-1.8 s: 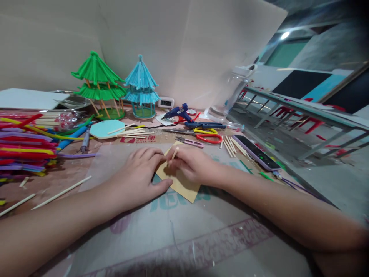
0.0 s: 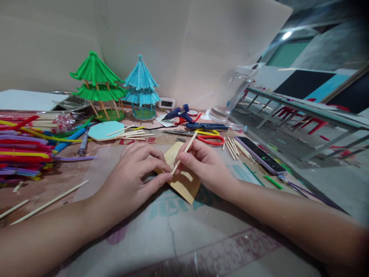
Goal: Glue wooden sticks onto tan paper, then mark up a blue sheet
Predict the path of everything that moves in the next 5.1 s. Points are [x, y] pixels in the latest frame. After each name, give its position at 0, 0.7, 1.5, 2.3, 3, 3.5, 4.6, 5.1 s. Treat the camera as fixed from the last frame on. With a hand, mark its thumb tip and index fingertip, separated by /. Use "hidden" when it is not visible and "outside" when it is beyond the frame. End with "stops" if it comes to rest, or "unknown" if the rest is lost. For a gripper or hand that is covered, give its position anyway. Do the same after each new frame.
short wooden stick: [184, 153] [183, 153] [186, 152] [180, 155] [175, 160] [176, 165] [181, 182] [177, 180]
left hand: [170, 172]/[171, 174] [167, 171]/[171, 175] [168, 187]/[166, 194] [168, 170]/[170, 173] [171, 183]/[169, 167] [166, 170]/[169, 170] [166, 174]/[166, 168] [166, 175]/[166, 168]
right hand: [173, 154]/[180, 157] [172, 155]/[179, 158] [183, 149]/[182, 156] [181, 152]/[178, 155] [171, 165]/[174, 169] [170, 167]/[171, 173] [171, 189]/[177, 200] [170, 188]/[174, 197]

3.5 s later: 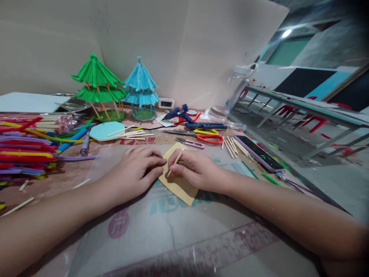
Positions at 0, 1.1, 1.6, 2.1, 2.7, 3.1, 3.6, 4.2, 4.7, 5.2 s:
short wooden stick: [175, 163] [180, 180] [176, 177] [174, 179] [177, 166] [177, 175] [179, 176] [178, 154] [178, 154] [183, 152]
right hand: [168, 165]/[170, 171] [170, 186]/[175, 197] [169, 185]/[173, 194] [171, 182]/[176, 193] [169, 170]/[170, 176] [170, 181]/[172, 190] [173, 183]/[178, 191] [177, 145]/[177, 151] [179, 147]/[176, 152] [178, 146]/[180, 153]

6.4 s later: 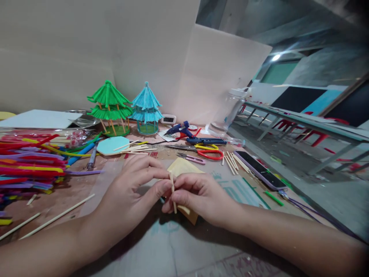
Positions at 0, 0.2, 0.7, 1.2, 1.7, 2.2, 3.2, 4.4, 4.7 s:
short wooden stick: [174, 192] [173, 193] [184, 169] [183, 175] [183, 158] [177, 176] [178, 180] [179, 183] [180, 179]
tan paper square: [186, 187] [186, 187] [183, 191] [183, 192] [183, 191] [181, 192] [181, 190] [179, 182] [179, 184]
left hand: [169, 179]/[173, 186] [169, 179]/[171, 186] [164, 178]/[168, 178] [165, 179]/[168, 180] [167, 197]/[169, 178] [168, 198]/[168, 181] [168, 197]/[167, 184] [167, 188]/[166, 182] [166, 190]/[165, 182]
right hand: [165, 198]/[168, 201] [165, 197]/[167, 202] [184, 161]/[181, 171] [175, 167]/[173, 156] [177, 164]/[175, 171] [172, 175]/[172, 183] [174, 186]/[174, 192] stops

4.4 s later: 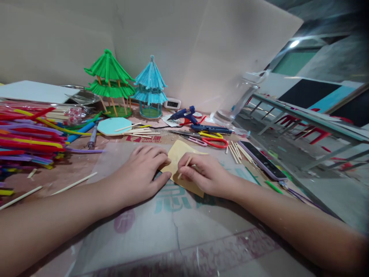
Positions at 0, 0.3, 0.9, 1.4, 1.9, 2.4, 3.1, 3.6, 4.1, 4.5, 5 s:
short wooden stick: [184, 167] [185, 164] [200, 160] [185, 166] [182, 171] [187, 171] [183, 170] [190, 174] [203, 168] [200, 149] [191, 156]
left hand: [171, 172]/[169, 166] [170, 174]/[168, 166] [170, 174]/[169, 166] [169, 175]/[169, 167] [169, 175]/[168, 169] [170, 175]/[168, 167] [169, 175]/[167, 168] [170, 175]/[168, 166] [169, 175]/[168, 167] [169, 173]/[168, 164] [179, 171]/[178, 173]
right hand: [179, 168]/[182, 175] [180, 170]/[180, 176] [195, 165]/[197, 174] [175, 173]/[179, 179] [176, 177]/[178, 183] [178, 179]/[182, 186] [176, 179]/[180, 186] [182, 184]/[190, 192] [199, 172]/[203, 185] [196, 143]/[196, 153] [189, 152]/[187, 159]

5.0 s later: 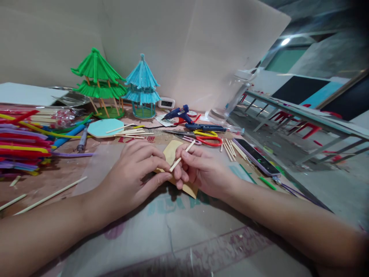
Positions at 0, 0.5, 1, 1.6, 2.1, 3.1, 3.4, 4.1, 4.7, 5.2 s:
short wooden stick: [182, 156] [185, 155] [182, 160] [187, 156] [187, 158] [183, 159] [182, 159] [185, 155] [181, 172] [174, 172]
left hand: [170, 171]/[170, 173] [170, 170]/[172, 177] [163, 174]/[166, 180] [167, 189]/[164, 202] [171, 175]/[173, 183] [172, 176]/[175, 183] [170, 176]/[176, 183] [165, 168]/[168, 170] [165, 173]/[163, 173] [164, 173]/[162, 173]
right hand: [180, 152]/[179, 159] [179, 152]/[182, 158] [175, 158]/[177, 166] [183, 152]/[183, 159] [186, 156]/[181, 164] [180, 156]/[180, 163] [181, 154]/[179, 163] [182, 151]/[181, 160] [171, 179]/[174, 186] [170, 177]/[172, 185]

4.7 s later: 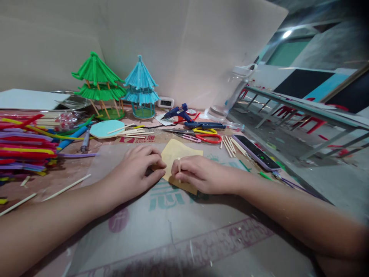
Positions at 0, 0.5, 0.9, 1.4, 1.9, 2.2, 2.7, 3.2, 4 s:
short wooden stick: [179, 168] [173, 168] [174, 163] [171, 164] [192, 136] [192, 138] [193, 129] [169, 122] [180, 156]
tan paper square: [181, 164] [182, 162] [182, 164] [181, 162] [180, 167] [180, 166] [178, 167] [170, 169] [167, 166]
left hand: [164, 170]/[163, 170] [164, 170]/[162, 171] [163, 169]/[162, 171] [162, 170]/[160, 172] [159, 161]/[163, 162] [163, 162]/[165, 166] [162, 172]/[164, 152] [152, 158]/[165, 153] [171, 169]/[175, 184]
right hand: [170, 176]/[173, 183] [169, 174]/[171, 182] [169, 169]/[169, 176] [167, 175]/[167, 181] [189, 131]/[187, 137] [189, 132]/[186, 141] [191, 124]/[184, 140] [162, 110]/[167, 128] [173, 152]/[176, 163]

